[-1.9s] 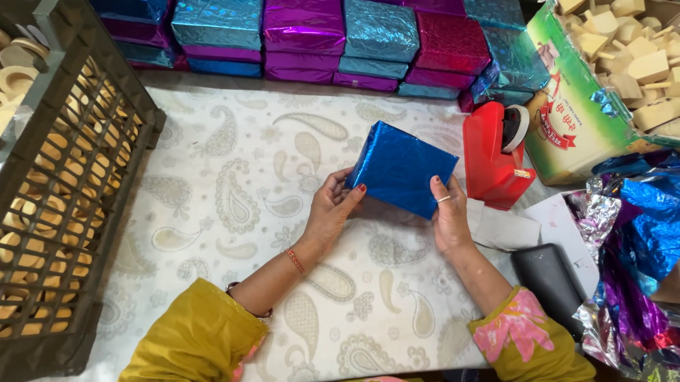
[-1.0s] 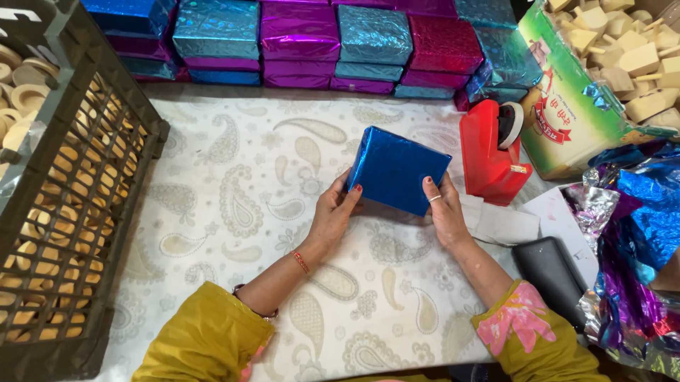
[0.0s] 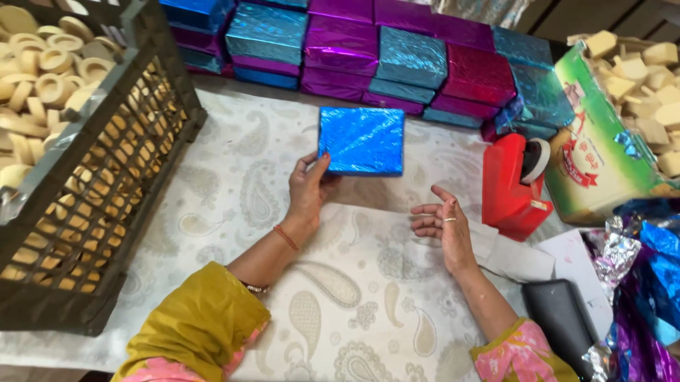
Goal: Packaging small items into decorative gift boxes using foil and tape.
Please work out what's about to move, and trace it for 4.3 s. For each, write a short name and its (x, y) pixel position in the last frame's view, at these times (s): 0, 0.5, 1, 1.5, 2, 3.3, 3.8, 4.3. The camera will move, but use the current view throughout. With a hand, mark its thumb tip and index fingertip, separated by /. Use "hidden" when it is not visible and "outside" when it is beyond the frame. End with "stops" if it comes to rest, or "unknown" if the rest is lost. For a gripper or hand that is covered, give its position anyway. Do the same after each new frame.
blue foil-wrapped box: (361, 141) (292, 59) (271, 26) (271, 29) (271, 29) (271, 29) hidden hidden
left hand: (326, 158)/(324, 153) (262, 76)/(256, 77) (248, 30)/(230, 46) (295, 85)/(285, 84) (335, 129)/(330, 116) (369, 231)/(375, 201) (389, 242)/(399, 212) (355, 229)/(362, 199)
right hand: (454, 199)/(434, 187) (439, 202)/(424, 192) (431, 209)/(423, 198) (427, 209)/(418, 200) (421, 214)/(417, 203) (425, 282)/(428, 265) outside outside

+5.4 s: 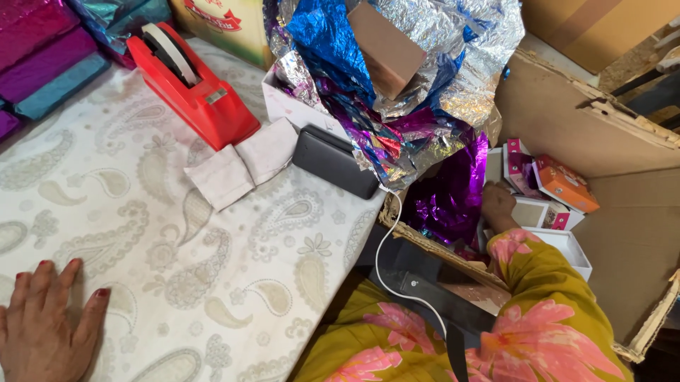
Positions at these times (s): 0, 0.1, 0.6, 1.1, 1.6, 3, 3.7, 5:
cream floral box lid with pink sides: hidden hidden hidden hidden hidden (504, 176) (548, 124) (197, 283)
left hand: (103, 299)/(69, 273) (103, 298)/(67, 274) (101, 296)/(68, 273) (103, 299)/(71, 270) (106, 299)/(72, 269) (103, 293)/(72, 273) (105, 289)/(70, 268) (104, 287)/(71, 257)
right hand: (479, 192)/(486, 187) (472, 194)/(476, 191) (437, 197)/(438, 196) (475, 190)/(474, 192) (481, 193)/(486, 179) (515, 158)/(525, 150) (577, 131)/(595, 127) (233, 287)/(194, 265)

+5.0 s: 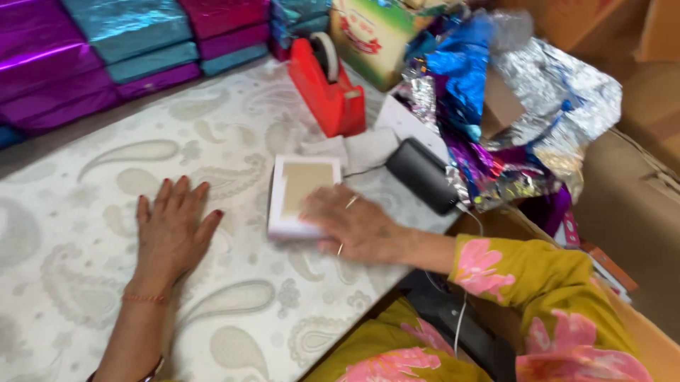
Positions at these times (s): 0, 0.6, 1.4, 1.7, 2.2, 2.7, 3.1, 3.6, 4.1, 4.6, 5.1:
cream floral box lid with pink sides: (300, 232) (195, 202) (203, 193) (207, 197) (199, 209) (204, 204) (151, 139) (190, 152) (174, 162) (191, 179) (191, 177)
white cardboard box base: (305, 195) (192, 164) (191, 159) (193, 161) (183, 175) (184, 166) (179, 179) (201, 176) hidden hidden hidden
left hand: (217, 215)/(202, 184) (157, 214)/(155, 178) (171, 192)/(156, 177) (168, 191)/(155, 177) (169, 188)/(135, 168) (177, 185)/(142, 164) (173, 187)/(98, 159) (186, 195)/(131, 165) (177, 200)/(161, 171) (209, 193)/(172, 160) (164, 183)/(118, 164)
right hand: (322, 248)/(306, 217) (213, 208)/(187, 185) (214, 205)/(189, 181) (215, 213)/(191, 182) (216, 175)/(206, 151) (218, 165)/(212, 133) (216, 179)/(213, 135) (229, 184)/(221, 153) (221, 182)/(227, 119) (230, 166)/(222, 124) (226, 164)/(218, 125)

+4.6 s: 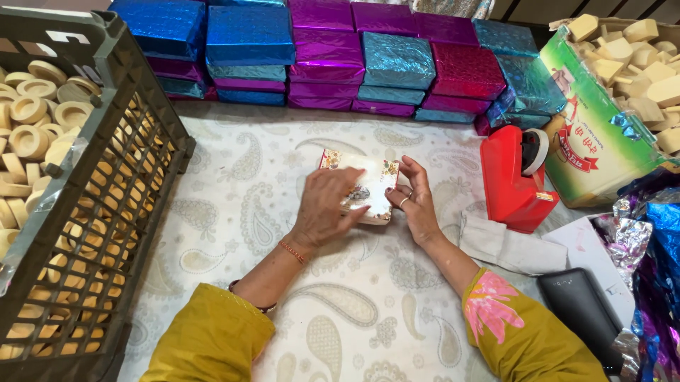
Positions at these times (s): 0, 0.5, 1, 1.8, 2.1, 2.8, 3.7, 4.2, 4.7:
cream floral box lid with pink sides: (359, 187) (360, 185) (361, 181) (363, 189) (365, 191) (367, 190) (361, 198) (358, 197) (364, 202)
white cardboard box base: hidden hidden hidden hidden hidden (338, 181) (340, 161) (348, 162) (348, 162)
left hand: (368, 206)/(362, 168) (342, 179)/(322, 148) (345, 188)/(326, 144) (344, 189)/(339, 162) (317, 171)/(342, 162) (324, 174)/(330, 160) (304, 162)/(307, 157) (308, 169)/(318, 164) (338, 187)/(325, 160)

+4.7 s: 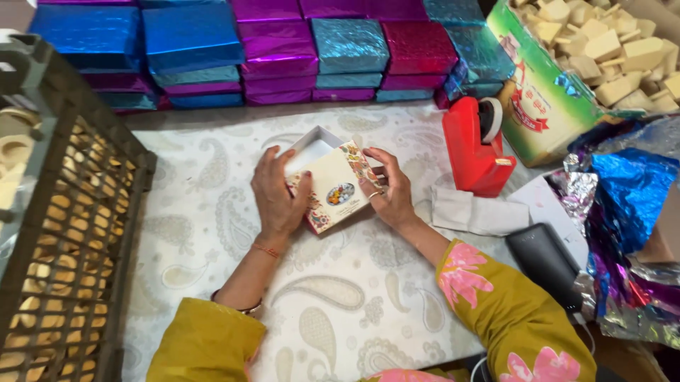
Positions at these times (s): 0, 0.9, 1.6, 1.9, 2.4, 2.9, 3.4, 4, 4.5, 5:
cream floral box lid with pink sides: (336, 188) (315, 152) (246, 133) (253, 134) (300, 143) (276, 140) (276, 159) stops
white cardboard box base: (317, 154) (317, 154) (322, 161) (357, 147) (334, 163) (344, 152) (352, 164) (358, 167) stops
left hand: (308, 177)/(290, 152) (315, 189)/(294, 147) (217, 153)/(231, 135) (214, 150)/(239, 134) (259, 154)/(281, 140) (256, 153)/(230, 135) (259, 155)/(235, 133) (337, 204)/(340, 181) (332, 204)/(336, 181) (332, 205)/(334, 183)
right hand: (362, 181)/(372, 149) (398, 151)/(388, 139) (353, 182)/(351, 170) (364, 165)/(371, 160) (347, 181)/(352, 174) (354, 174)/(360, 170) (363, 176)/(364, 173) (384, 158)/(388, 149) (607, 61)/(627, 50) (613, 107)/(661, 72)

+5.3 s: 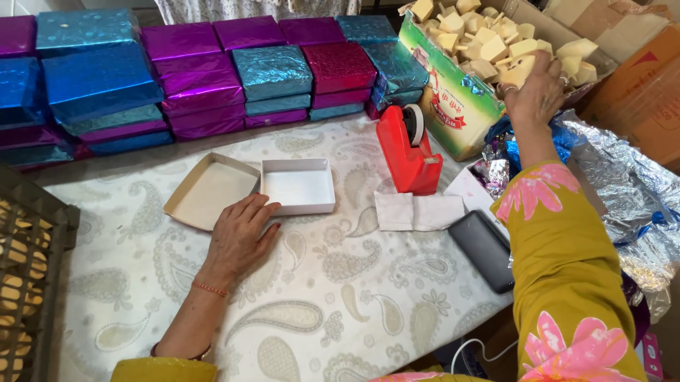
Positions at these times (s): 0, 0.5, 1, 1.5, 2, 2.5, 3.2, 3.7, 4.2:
wooden spinning top with dark mark: (516, 74) (388, 95) (284, 189) (287, 188) stops
right hand: (504, 88)/(536, 55) (384, 119)/(395, 76) (307, 191)/(292, 182) (312, 166)/(312, 160) (305, 192)/(296, 174) (297, 188)/(280, 177) (323, 200)/(305, 175) (328, 186)/(319, 161) (481, 73)/(494, 47)

